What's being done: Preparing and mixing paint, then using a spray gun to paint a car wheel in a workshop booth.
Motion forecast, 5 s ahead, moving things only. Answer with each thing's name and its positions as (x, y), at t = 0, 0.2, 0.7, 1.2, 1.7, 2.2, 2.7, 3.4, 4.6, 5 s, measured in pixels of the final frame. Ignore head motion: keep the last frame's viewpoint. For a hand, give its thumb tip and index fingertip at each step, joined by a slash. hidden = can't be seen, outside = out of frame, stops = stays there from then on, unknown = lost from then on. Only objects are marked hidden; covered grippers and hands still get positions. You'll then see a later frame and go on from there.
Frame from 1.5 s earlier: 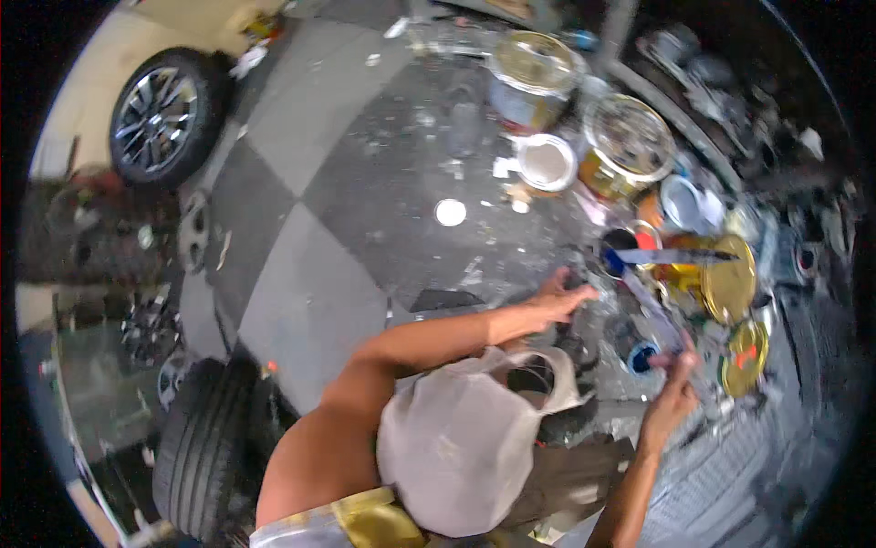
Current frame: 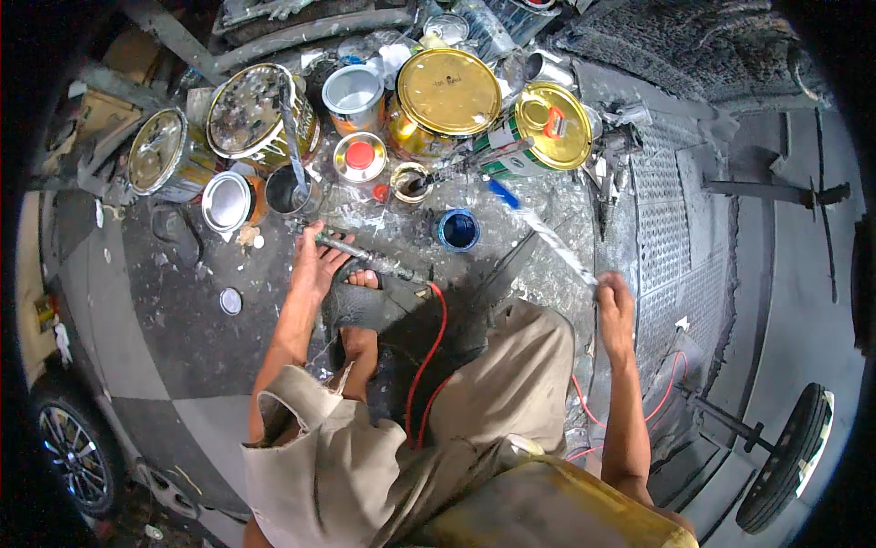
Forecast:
spray gun with metal cup: (318, 230) (320, 232) (369, 257) (392, 261) (404, 268) (397, 270) (389, 263) (378, 261) (362, 253) (328, 272)
blue-tipped metal stirring stick: (547, 236) (579, 231) (569, 226) (557, 220) stops
plain metal stirring stick: (292, 137) (288, 138) (455, 199) (492, 270) (487, 310) (474, 321) (460, 328) (434, 325) (464, 215) (424, 209)
red air hose: (431, 349) (434, 351) (442, 384) (446, 385) (450, 382) (445, 384) (443, 383) stops
left hand: (317, 222)/(320, 224) (319, 223)/(324, 226) (391, 271)/(368, 253) (406, 284)/(387, 259) (418, 293)/(398, 266) (414, 294)/(394, 267) (405, 291)/(391, 259) (395, 288)/(380, 258) (381, 269)/(362, 258) (330, 271)/(323, 267)
right hand: (600, 286)/(594, 283) (596, 278)/(592, 280) (490, 235)/(500, 199) (458, 285)/(454, 260) (463, 312)/(457, 290) (455, 319)/(443, 295) (433, 325)/(419, 295) (413, 329)/(395, 303) (481, 205)/(461, 207) (480, 191)/(454, 202)

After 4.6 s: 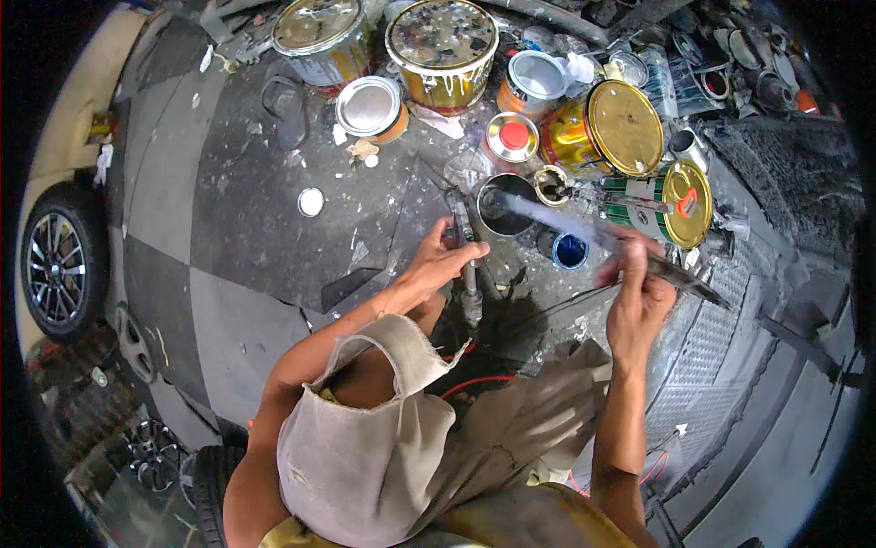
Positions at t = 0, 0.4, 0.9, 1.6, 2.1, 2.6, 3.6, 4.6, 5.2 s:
spray gun with metal cup: (469, 223) (428, 224) (387, 183) (801, 440) hidden hidden hidden hidden hidden
plain metal stirring stick: (612, 242) (560, 215) (494, 178) hidden hidden hidden hidden hidden hidden
red air hose: (479, 381) (479, 380) (494, 372) outside hidden hidden hidden hidden hidden
left hand: (484, 247)/(463, 228) (434, 225)/(422, 217) (399, 180)/(376, 168) (801, 472)/(770, 400) unknown
right hand: (633, 243)/(609, 234) (618, 227)/(588, 224) (524, 194)/(495, 197) (765, 508)/(807, 465) unknown

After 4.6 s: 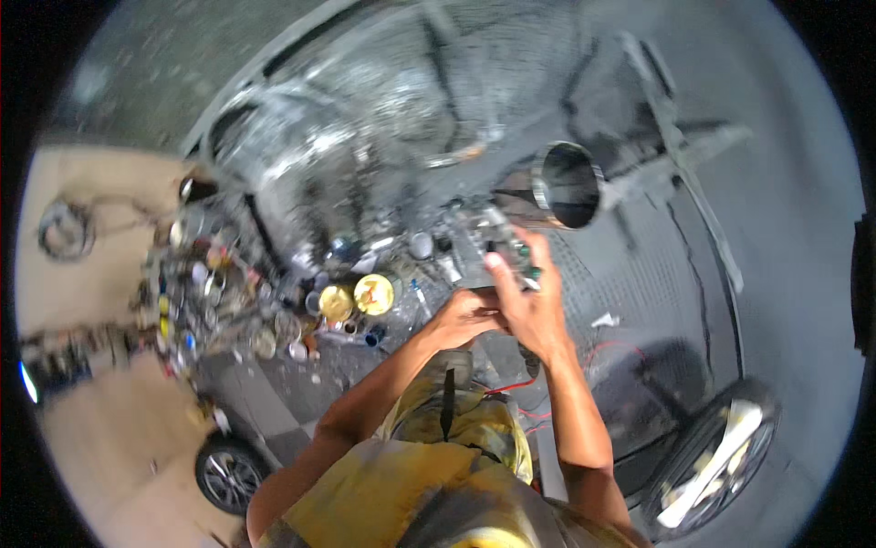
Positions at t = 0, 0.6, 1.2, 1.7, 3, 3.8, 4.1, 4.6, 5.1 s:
spray gun with metal cup: (520, 230) (596, 364) (628, 450) (581, 470) (292, 476) (306, 471) (305, 471) (279, 443) (327, 407)
black paint cup: (197, 189) (197, 189) (197, 189) (197, 189) (197, 189) (196, 186) (184, 176) (224, 238) (384, 355)
round metal lid: hidden hidden hidden hidden hidden (199, 175) (182, 160) (229, 212) (400, 345)
red air hose: (517, 386) (658, 510) (665, 533) (561, 530) (345, 406) (374, 369) (373, 370) (334, 397) (391, 428)
left hand: (499, 323)/(506, 316) (544, 417)/(554, 400) (576, 474)/(575, 470) (551, 488)/(561, 477) (289, 480)/(299, 463) (304, 476)/(316, 461) (305, 475)/(316, 460) (276, 445)/(286, 431) (329, 410)/(334, 400)
right hand: (485, 261)/(498, 232) (585, 419)/(611, 382) (625, 497)/(640, 469) (561, 510)/(577, 492) (250, 362)/(245, 353) (207, 185)/(204, 175) (196, 173)/(197, 162) (244, 232)/(248, 216) (405, 362)/(409, 355)

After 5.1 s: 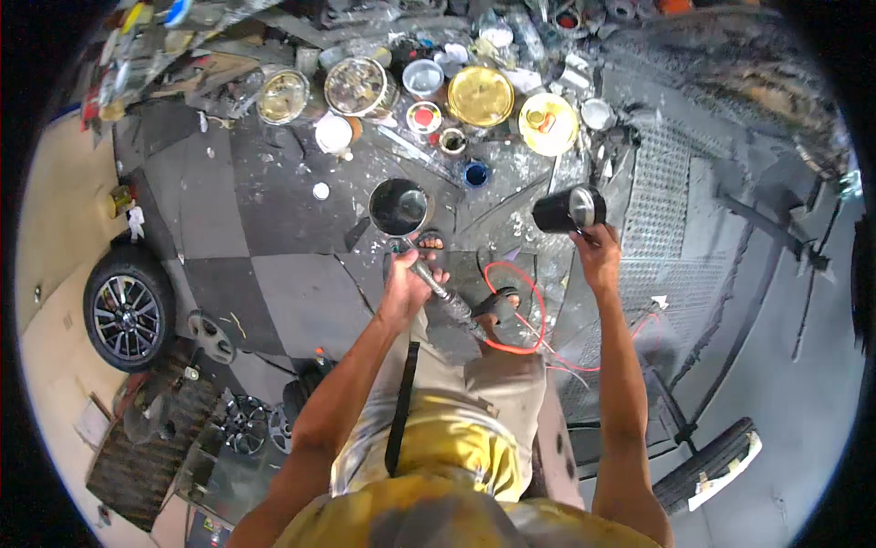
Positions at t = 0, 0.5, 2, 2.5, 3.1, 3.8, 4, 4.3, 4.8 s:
spray gun with metal cup: (404, 244) (435, 203) (464, 222) (465, 222) (461, 222) (475, 221) stops
black paint cup: (567, 210) (520, 186) (525, 196) (525, 196) (525, 196) (525, 196) (525, 196) (524, 189) (521, 186)
round metal lid: (582, 208) (523, 180) (515, 185) (519, 180) (514, 176) (517, 179) stops
red air hose: (538, 329) (506, 275) (504, 287) stops
left hand: (411, 251)/(415, 235) (434, 210)/(430, 203) (462, 233)/(457, 222) (464, 228)/(455, 221) (459, 220)/(454, 222) (464, 226)/(446, 216) (468, 211)/(455, 204) (513, 179)/(512, 167) (509, 176)/(511, 172)
right hand: (573, 234)/(585, 229) (523, 202)/(528, 193) (500, 194)/(518, 183) (518, 195)/(521, 193) (512, 194)/(514, 189) stops

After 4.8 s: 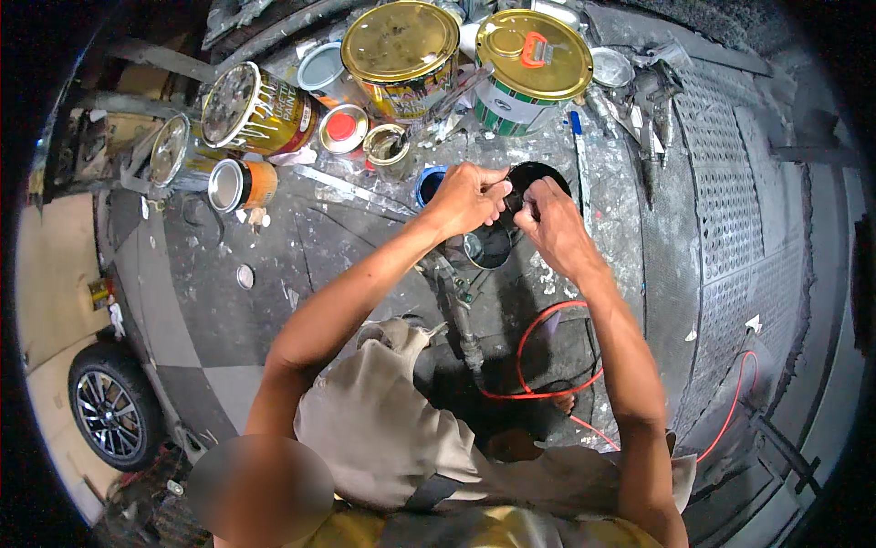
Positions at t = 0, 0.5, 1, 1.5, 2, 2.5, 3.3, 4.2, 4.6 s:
spray gun with metal cup: (458, 282) (458, 282) (458, 282) (458, 282) (456, 278) (461, 267) (491, 260) stops
black paint cup: (534, 192) (538, 196) (536, 197) (536, 191) (537, 183) (571, 207) (607, 229) (612, 240) (614, 241)
round metal lid: (520, 200) (523, 203) (524, 197) (630, 142) (614, 197) stops
red air hose: (550, 395) (550, 395) (550, 395) (550, 395) (548, 398) (554, 403) (552, 413) stops
left hand: (509, 187)/(512, 182) (511, 192)/(512, 197) (506, 187)/(510, 182) (505, 181)/(505, 176) (454, 278)/(432, 282) (474, 280)/(473, 264) (510, 273)/(497, 250) (516, 270)/(502, 247) (515, 272)/(507, 249)
right hand: (520, 215)/(533, 203) (529, 212)/(539, 206) (534, 205)/(540, 208) (653, 173)/(645, 173) (528, 226)/(576, 165) (569, 246)/(581, 168) (621, 279)/(601, 207) (629, 284)/(609, 218) (633, 285)/(614, 218)

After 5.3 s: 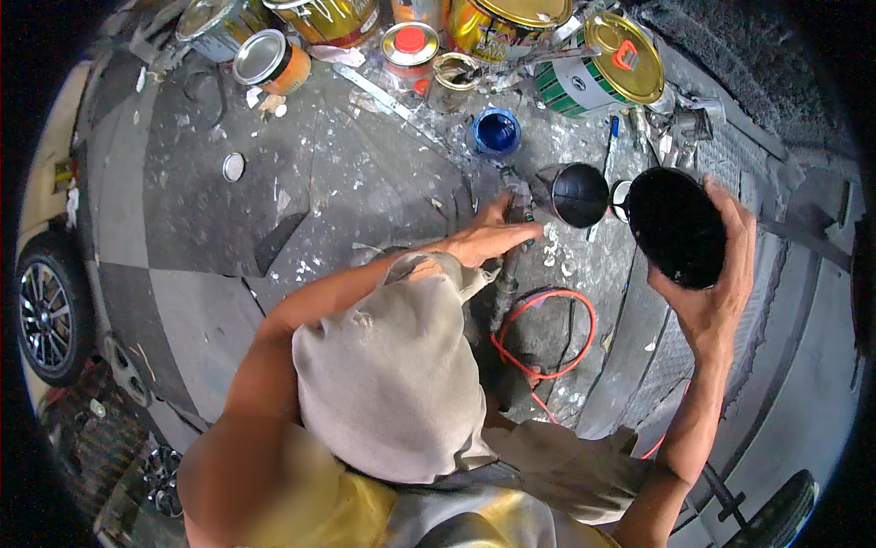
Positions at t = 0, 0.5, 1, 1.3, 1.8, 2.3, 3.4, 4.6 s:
spray gun with metal cup: (531, 208) (490, 227) (473, 239) (483, 243) (462, 230) (405, 203) (407, 187) (465, 214)
paint-stained stirring stick: (527, 62) (527, 62) (527, 62) (527, 62) (527, 62) (525, 60) (592, 89) (560, 270)
black paint cup: (676, 226) (613, 193) (557, 122) stops
red air hose: (539, 377) (544, 369) (544, 362) (548, 364) (543, 367) (536, 350) (526, 345) (529, 370)
left hand: (539, 233)/(522, 209) (492, 246)/(487, 224) (477, 258)/(473, 227) (483, 260)/(478, 237) (469, 252)/(466, 227) (422, 220)/(415, 203) (423, 198)/(411, 192) (476, 246)/(469, 224)
right hand: (665, 259)/(707, 186) (583, 225)/(626, 165) (559, 158)/(595, 140) (587, 220)/(599, 224) (594, 166)/(598, 171) (531, 46)/(532, 56) (659, 93)/(643, 87) (538, 301)/(537, 272)

